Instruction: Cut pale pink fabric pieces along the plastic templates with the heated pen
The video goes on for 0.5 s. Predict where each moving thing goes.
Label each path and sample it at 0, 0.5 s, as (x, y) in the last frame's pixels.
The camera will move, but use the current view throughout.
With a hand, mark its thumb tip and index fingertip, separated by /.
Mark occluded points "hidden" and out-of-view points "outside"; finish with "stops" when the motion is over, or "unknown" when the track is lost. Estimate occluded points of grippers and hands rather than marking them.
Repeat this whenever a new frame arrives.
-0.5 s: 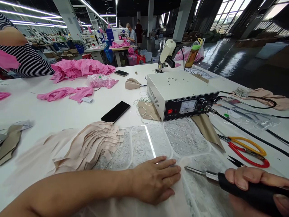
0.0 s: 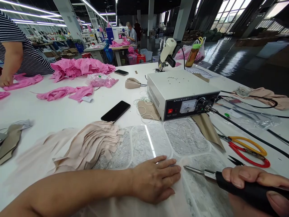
black-handled heated cutting pen: (238, 187) (255, 194)
left hand: (174, 194)/(180, 175) (177, 200)/(182, 181)
right hand: (269, 193)/(261, 190) (269, 191)/(268, 180)

